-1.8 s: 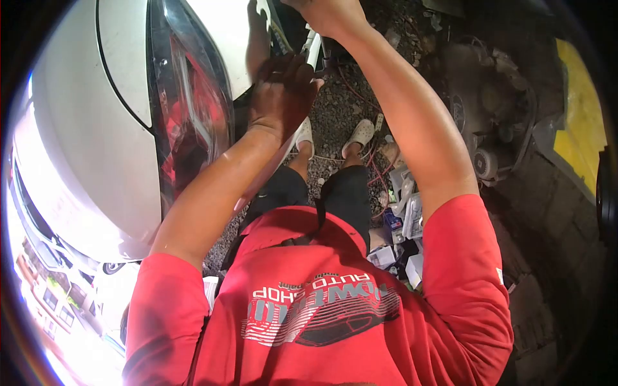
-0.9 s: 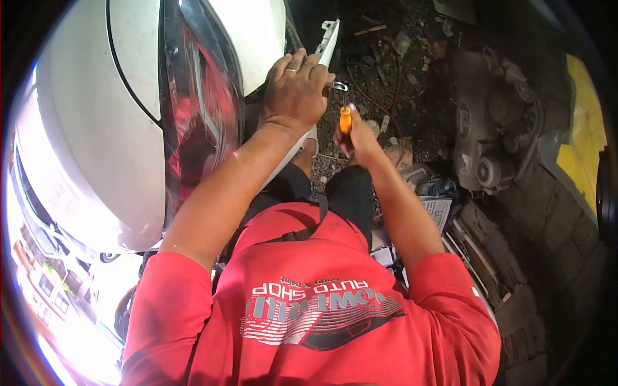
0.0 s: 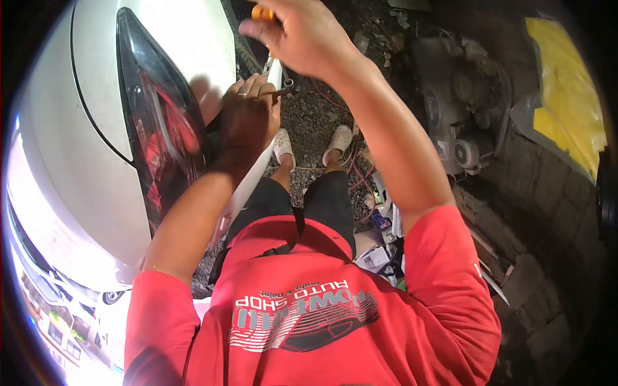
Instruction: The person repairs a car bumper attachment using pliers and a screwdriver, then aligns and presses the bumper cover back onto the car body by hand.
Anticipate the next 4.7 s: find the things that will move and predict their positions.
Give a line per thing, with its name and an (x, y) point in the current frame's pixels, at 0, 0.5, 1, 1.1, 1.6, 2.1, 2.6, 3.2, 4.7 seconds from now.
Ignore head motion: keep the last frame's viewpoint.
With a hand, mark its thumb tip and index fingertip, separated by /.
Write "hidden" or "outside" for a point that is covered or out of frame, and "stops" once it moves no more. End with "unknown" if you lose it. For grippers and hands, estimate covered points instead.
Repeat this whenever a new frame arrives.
orange-handled screwdriver: (263, 15) (300, 80) (293, 143) (294, 151) (304, 101) (306, 128) (291, 140) (294, 135) (319, 145)
L-shaped metal socket wrench: (283, 90) (287, 95) (286, 91) (286, 92) (286, 91) (289, 92) (271, 97) (246, 104) (291, 99)
white bumper cover: (253, 174) (256, 172) (252, 176) (251, 175) (254, 171) (254, 171) (253, 181) (251, 131) (232, 146)
left hand: (276, 100)/(270, 91) (276, 99)/(273, 90) (276, 92)/(271, 85) (278, 90)/(269, 85) (279, 89)/(268, 86) (277, 92)/(268, 82) (278, 97)/(272, 79) (262, 162)/(261, 133) (284, 102)/(278, 86)
right hand: (242, 31)/(246, 4) (295, 63)/(293, 70) (294, 129)/(285, 145) (294, 147)/(287, 147) (305, 99)/(299, 93) (297, 138)/(301, 116) (281, 143)/(283, 115) (280, 104)/(276, 89) (290, 108)/(276, 68)

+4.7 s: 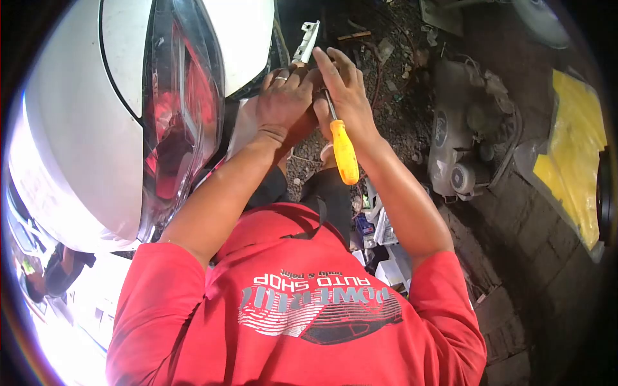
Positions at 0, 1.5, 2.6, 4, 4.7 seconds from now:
orange-handled screwdriver: (342, 145) (310, 166) (330, 35) (332, 40) (329, 32)
L-shaped metal socket wrench: (322, 91) (322, 95) hidden (325, 78) (326, 82)
left hand: (312, 92)/(310, 74) (334, 86)/(319, 81) (320, 84)/(311, 78) (320, 92)/(314, 82) (328, 91)/(316, 86)
right hand: (319, 100)/(318, 56) (295, 167)/(296, 146) outside/(321, 3) (343, 8)/outside (324, 15)/outside

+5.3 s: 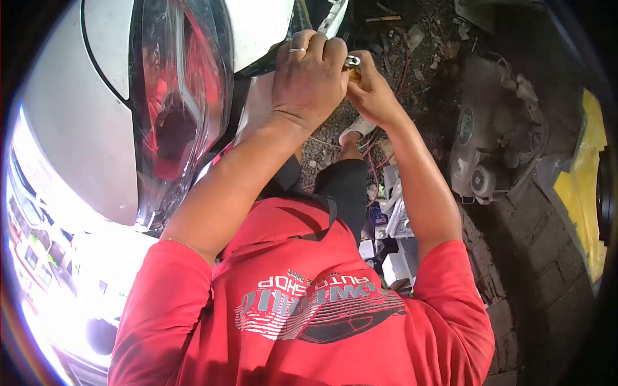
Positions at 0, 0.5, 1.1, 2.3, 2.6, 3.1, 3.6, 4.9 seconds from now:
orange-handled screwdriver: (353, 75) hidden hidden (341, 166) (350, 130) (351, 122) (358, 138) (361, 84)
L-shaped metal socket wrench: (351, 62) (349, 60) (347, 57) (354, 63) (348, 60) (348, 61) (361, 73) hidden
white bumper cover: (256, 104) (256, 99) (283, 145) (286, 140) (277, 148) (276, 148) (263, 92) (271, 106)
left hand: (342, 67)/(336, 51) (332, 61)/(330, 46) (338, 69)/(330, 47) (338, 64)/(327, 48) (334, 60)/(324, 48) (329, 60)/(324, 45) (353, 93)/(348, 54) (363, 84)/(353, 75)
right hand: (341, 81)/(349, 63) (339, 98)/(344, 82) (352, 84)/(347, 80) (344, 94)/(324, 89) (355, 101)/(345, 91) (350, 87)/(340, 81) (357, 107)/(356, 81) (343, 60)/(362, 71)

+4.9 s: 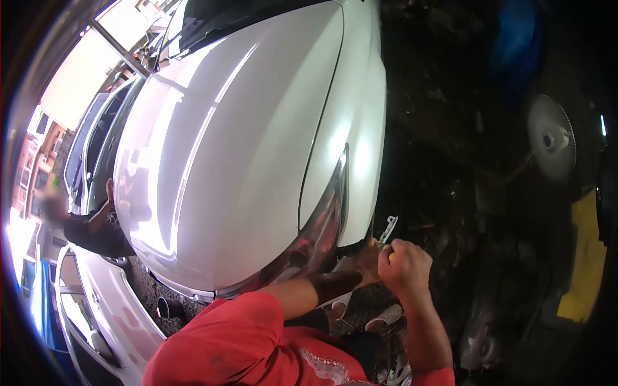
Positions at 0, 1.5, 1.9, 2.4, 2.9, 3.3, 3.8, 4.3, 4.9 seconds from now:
orange-handled screwdriver: (392, 257) hidden (380, 286) (382, 296) (383, 299) (389, 303) hidden hidden (388, 297)
L-shaped metal socket wrench: hidden (392, 249) (389, 256) (389, 254) (380, 250) (376, 251) (372, 248) stops
white bumper cover: (346, 268) (342, 260) (339, 261) (339, 260) (361, 270) (354, 271) (354, 267) (348, 268) (356, 265)
left hand: (394, 265)/(390, 261) (386, 254)/(384, 249) (385, 251)/(385, 245) (380, 255)/(381, 246) (350, 273)/(363, 254) (343, 300)/(361, 280) (342, 300)/(363, 280) (340, 302)/(359, 281) (345, 303)/(360, 280)
right hand: (388, 248)/(393, 253) (396, 232)/(396, 230) (384, 269)/(373, 279) (388, 260)/(386, 249) (390, 256)/(383, 253) (390, 257)/(387, 248) (384, 252)/(386, 246) (384, 253)/(383, 258) (385, 245)/(380, 263)

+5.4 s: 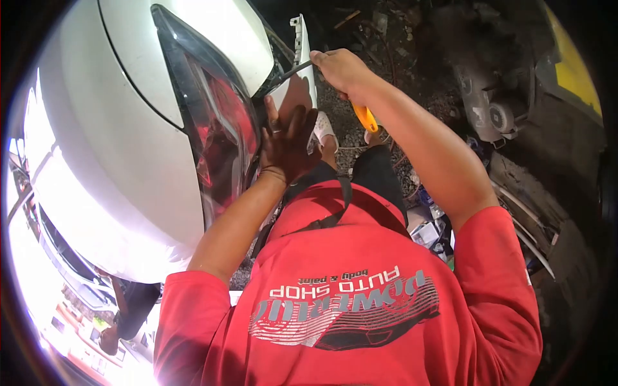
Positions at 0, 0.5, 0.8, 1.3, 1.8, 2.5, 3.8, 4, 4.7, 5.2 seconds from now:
orange-handled screwdriver: (365, 116) (372, 105) (435, 100) hidden hidden hidden (393, 68) (385, 61) (336, 11) (350, 39)
L-shaped metal socket wrench: (295, 70) (311, 49) (384, 37) (288, 25) (283, 33) (289, 29) (332, 45) (317, 44) (303, 60) (300, 63)
white bumper cover: (293, 100) (288, 106) (290, 95) (289, 104) (298, 109) (297, 122) (294, 100) (293, 101) (295, 109) (289, 114)
left hand: (319, 146)/(313, 112) (316, 154)/(312, 122) (315, 160)/(314, 126) (320, 157)/(316, 129) (311, 162)/(309, 133) (255, 89)/(249, 40) (312, 131)/(301, 105) (312, 125)/(276, 103) (314, 115)/(265, 95) (314, 117)/(266, 96)
right hand: (313, 54)/(317, 76) (335, 34)/(336, 53) (414, 33)/(418, 54) (295, 35)/(305, 38) (291, 43)/(301, 42) (294, 41)/(302, 41) (356, 38)/(365, 55) (340, 40)/(353, 55) (324, 59)/(319, 54) (313, 68)/(315, 62)

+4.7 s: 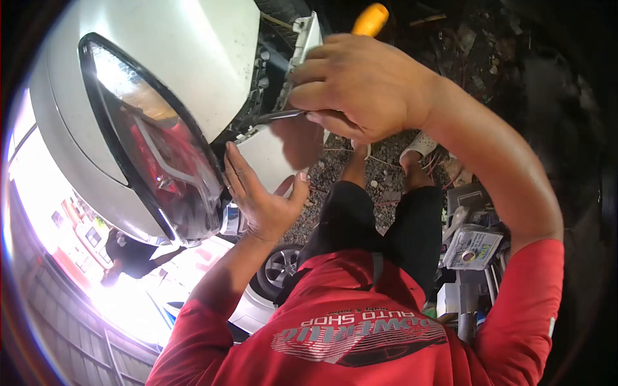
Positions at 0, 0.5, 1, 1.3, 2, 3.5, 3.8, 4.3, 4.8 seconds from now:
orange-handled screwdriver: (369, 23) (381, 82) (350, 160) (331, 203) (358, 147) hidden hidden (359, 89) (78, 232)
L-shaped metal socket wrench: (275, 116) (271, 117) (269, 121) (270, 122) (277, 118) (282, 111) (264, 123) (287, 167) (223, 147)
white bumper cover: (280, 154) (270, 160) (276, 157) (263, 175) stops
left hand: (298, 174)/(228, 144) (300, 174)/(229, 146) (304, 174)/(228, 148) (318, 233)/(290, 190) (370, 156)/(376, 155) (192, 171)/(189, 153) outside (403, 26)/(386, 44) (23, 162)/(64, 94)
right hand: (314, 118)/(310, 104) (290, 131)/(302, 116) (293, 121)/(305, 116) (289, 113)/(304, 124) (295, 118)/(313, 141) (308, 113)/(319, 119) (320, 76)/(313, 91) (287, 129)/(267, 143) (260, 49)/(249, 104)

